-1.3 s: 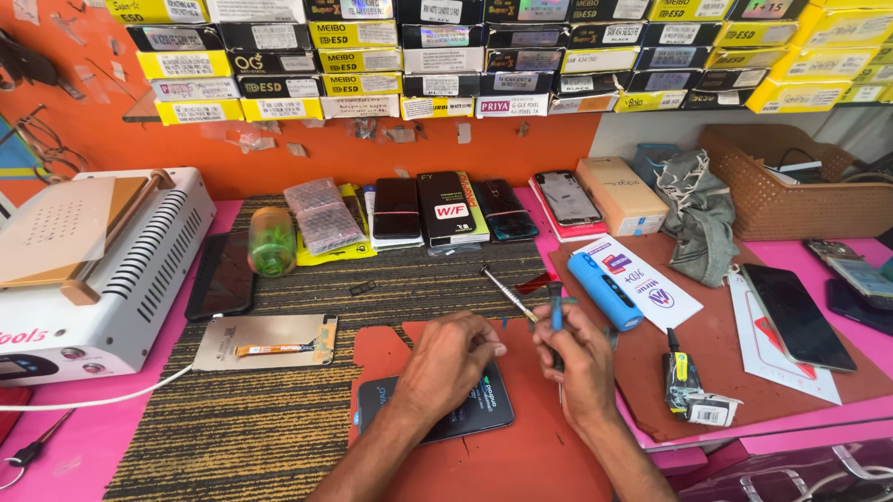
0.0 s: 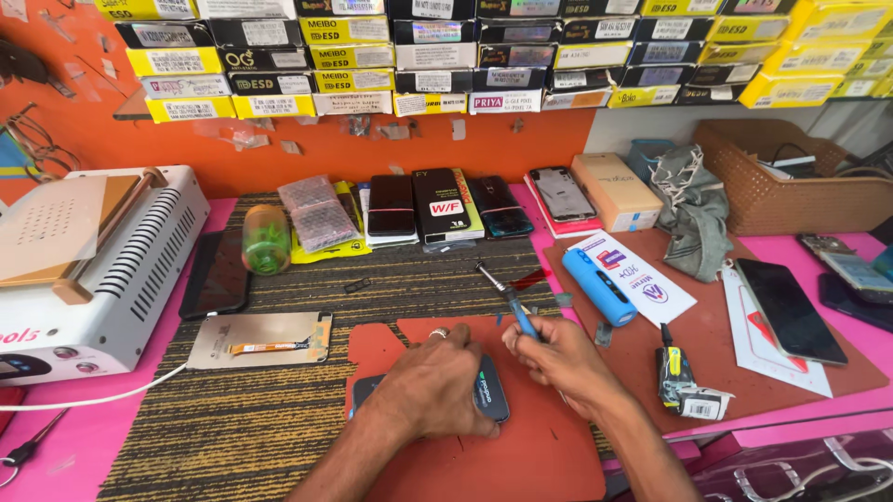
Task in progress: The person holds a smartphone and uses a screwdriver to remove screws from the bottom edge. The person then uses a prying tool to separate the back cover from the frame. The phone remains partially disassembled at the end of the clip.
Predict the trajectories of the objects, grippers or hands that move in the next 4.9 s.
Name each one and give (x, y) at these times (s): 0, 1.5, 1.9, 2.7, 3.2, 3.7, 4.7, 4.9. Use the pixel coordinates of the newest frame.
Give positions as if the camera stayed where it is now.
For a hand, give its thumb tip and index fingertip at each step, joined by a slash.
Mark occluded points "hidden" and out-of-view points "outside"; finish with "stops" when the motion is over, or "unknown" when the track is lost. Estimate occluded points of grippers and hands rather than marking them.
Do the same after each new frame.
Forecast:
light blue smartphone: (433, 396) (497, 325) (494, 324) (485, 322) (477, 323) (475, 323) (473, 321) (464, 319)
blue and black precision screwdriver: (526, 325) (538, 276) (539, 271) (591, 197) (559, 197) (547, 197) (538, 191) (537, 187)
left hand: (488, 438)/(464, 374) (536, 356)/(479, 278) (535, 357)/(477, 276) (528, 357)/(491, 281) (517, 350)/(474, 275) (517, 349)/(474, 272) (512, 347)/(472, 273) (478, 344)/(476, 269)
right hand: (513, 339)/(508, 344) (526, 297)/(529, 288) (525, 296)/(517, 293) (567, 234)/(657, 130) (522, 234)/(618, 130) (513, 233)/(599, 129) (498, 233)/(576, 130) (512, 221)/(578, 122)

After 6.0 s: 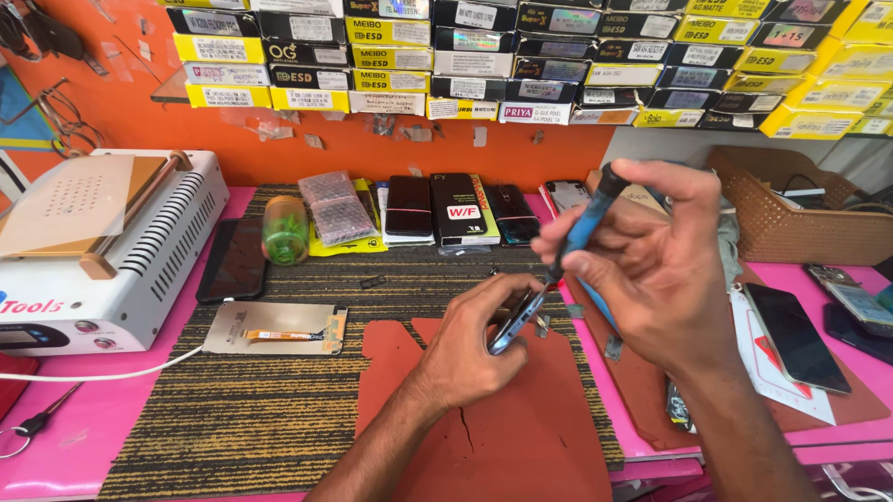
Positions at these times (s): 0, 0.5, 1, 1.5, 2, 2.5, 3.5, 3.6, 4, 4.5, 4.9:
light blue smartphone: (511, 322) (519, 327) (518, 326) (518, 327) (514, 329) (515, 341) (512, 339) (513, 337) (514, 334) (496, 315) (495, 315)
blue and black precision screwdriver: (580, 230) (598, 240) (611, 249) (612, 248) (614, 243) (628, 247) (624, 254) (624, 257) (605, 257) (573, 217) (566, 217)
left hand: (511, 344)/(533, 289) (521, 352)/(548, 293) (517, 351)/(546, 291) (517, 356)/(543, 296) (513, 352)/(542, 294) (511, 367)/(549, 300) (506, 360)/(547, 303) (505, 361)/(546, 302) (509, 355)/(548, 298) (493, 337)/(529, 285) (492, 336)/(532, 282)
right hand: (567, 262)/(626, 174) (570, 267)/(643, 183) (602, 274)/(670, 195) (591, 276)/(668, 192) (605, 267)/(671, 191) (622, 267)/(695, 196) (622, 272)/(694, 203) (617, 273)/(695, 205) (571, 288)/(665, 213) (558, 247)/(621, 158) (542, 257)/(606, 160)

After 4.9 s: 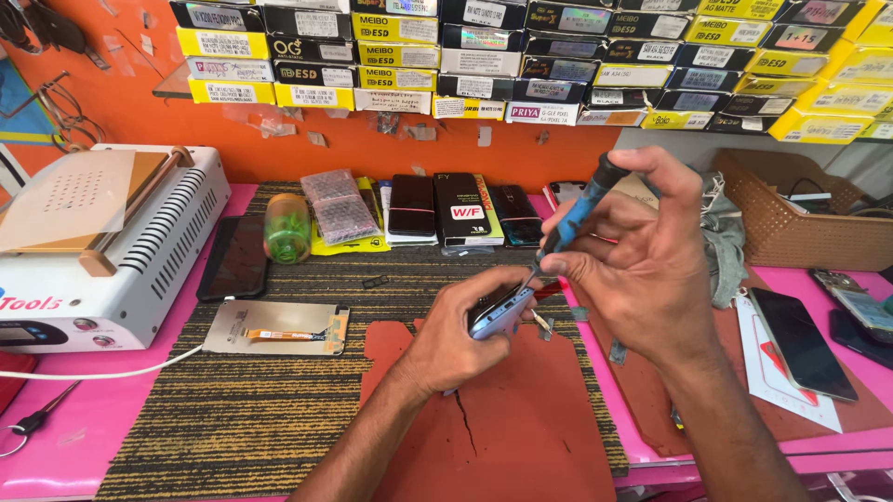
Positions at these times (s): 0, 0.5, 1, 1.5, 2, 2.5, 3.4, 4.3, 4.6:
right hand: (549, 258)/(617, 160) (555, 252)/(624, 155) (544, 255)/(614, 147) (550, 249)/(623, 152) (537, 259)/(598, 160) (541, 258)/(607, 156) (539, 245)/(608, 148) (548, 246)/(619, 154) (543, 240)/(612, 149)

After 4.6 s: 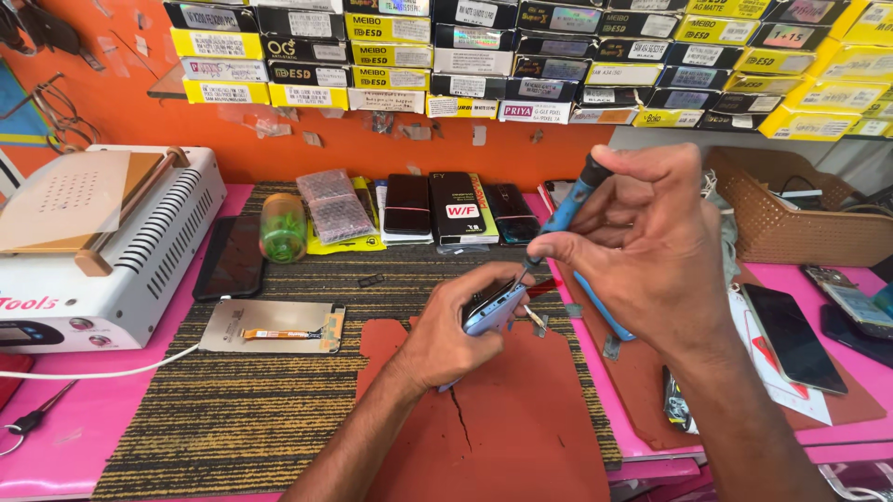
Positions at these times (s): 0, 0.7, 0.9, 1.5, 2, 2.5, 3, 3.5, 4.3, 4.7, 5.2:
light blue smartphone: (491, 311) (496, 321) (507, 336) (438, 417) (428, 409) (427, 406) stops
blue and black precision screwdriver: (565, 215) (581, 222) (642, 224) (592, 391) (563, 413) (561, 412) (561, 410) (560, 410) (572, 413) (565, 408) (569, 403)
left hand: (488, 337)/(527, 279) (494, 343)/(531, 289) (507, 360)/(535, 299) (518, 492)/(501, 389) (494, 471)/(489, 380) (487, 475)/(486, 374) (489, 474)/(487, 375) (488, 473)/(487, 375) (490, 466)/(492, 373) (489, 466)/(489, 370) (488, 468)/(489, 366)
right hand: (538, 240)/(605, 149) (568, 240)/(630, 156) (629, 237)/(725, 161) (589, 391)/(596, 373) (569, 422)/(561, 401) (567, 421)/(557, 396) (563, 420)/(557, 397) (566, 421)/(558, 398) (564, 417)/(566, 401) (566, 413)/(570, 393) (576, 419)/(582, 396)

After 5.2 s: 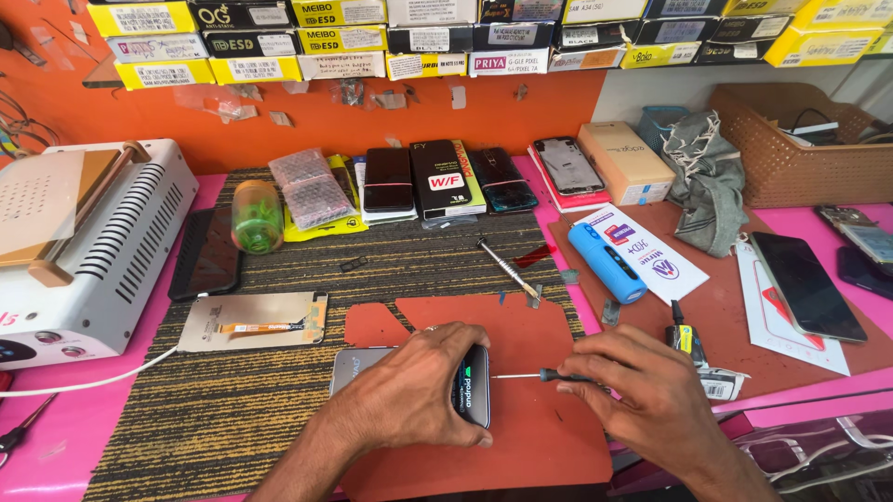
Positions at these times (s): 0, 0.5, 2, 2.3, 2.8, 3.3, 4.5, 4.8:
blue and black precision screwdriver: (560, 375) (562, 377) (561, 393) (560, 381) (556, 386) (559, 390) (559, 398) (557, 399)
right hand: (568, 391)/(572, 367) (564, 401)/(569, 368) (556, 408)/(555, 392) (560, 389)/(554, 373) (558, 395)/(561, 385) (555, 409)/(551, 386) (561, 414)/(562, 402) (560, 397)/(568, 414)

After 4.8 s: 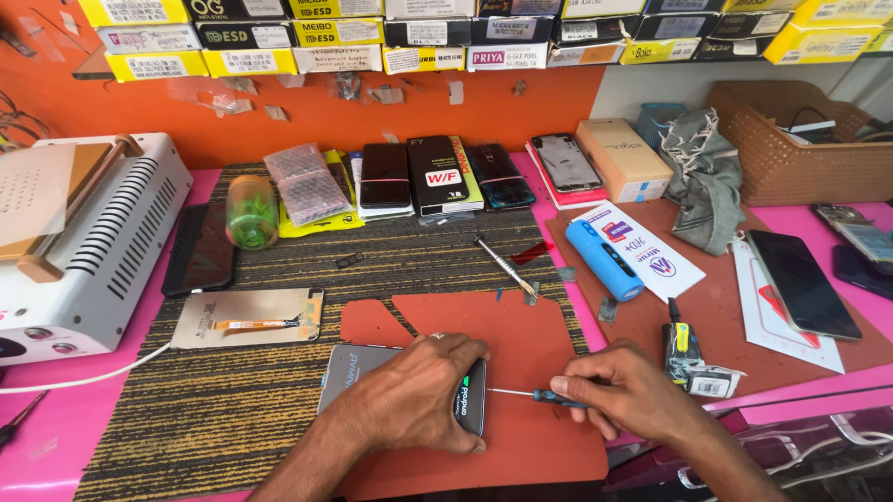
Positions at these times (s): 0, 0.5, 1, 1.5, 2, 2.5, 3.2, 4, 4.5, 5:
light blue smartphone: (407, 390) (410, 390) (409, 375) (471, 342) (482, 366) (481, 358) (480, 358) (478, 356) (474, 348) (473, 344)
blue and black precision screwdriver: (557, 397) (561, 395) (575, 350) (572, 312) (625, 249) (579, 249) (563, 245) (513, 225) (498, 220) (493, 204)
left hand: (471, 451)/(477, 349) (474, 453)/(479, 353) (472, 420)/(458, 336) (505, 338)/(471, 320) (507, 363)/(492, 340) (503, 358)/(490, 335) (504, 357)/(492, 335) (496, 349)/(482, 331) (477, 333)/(468, 309) (472, 320)/(466, 303)
right hand: (560, 395)/(567, 412) (560, 416)/(555, 390) (567, 368)/(574, 346) (566, 327)/(589, 263) (619, 265)/(711, 189) (576, 273)/(666, 161) (557, 269)/(633, 157) (503, 281)/(550, 138) (485, 267)/(527, 124) (467, 263)/(513, 105)

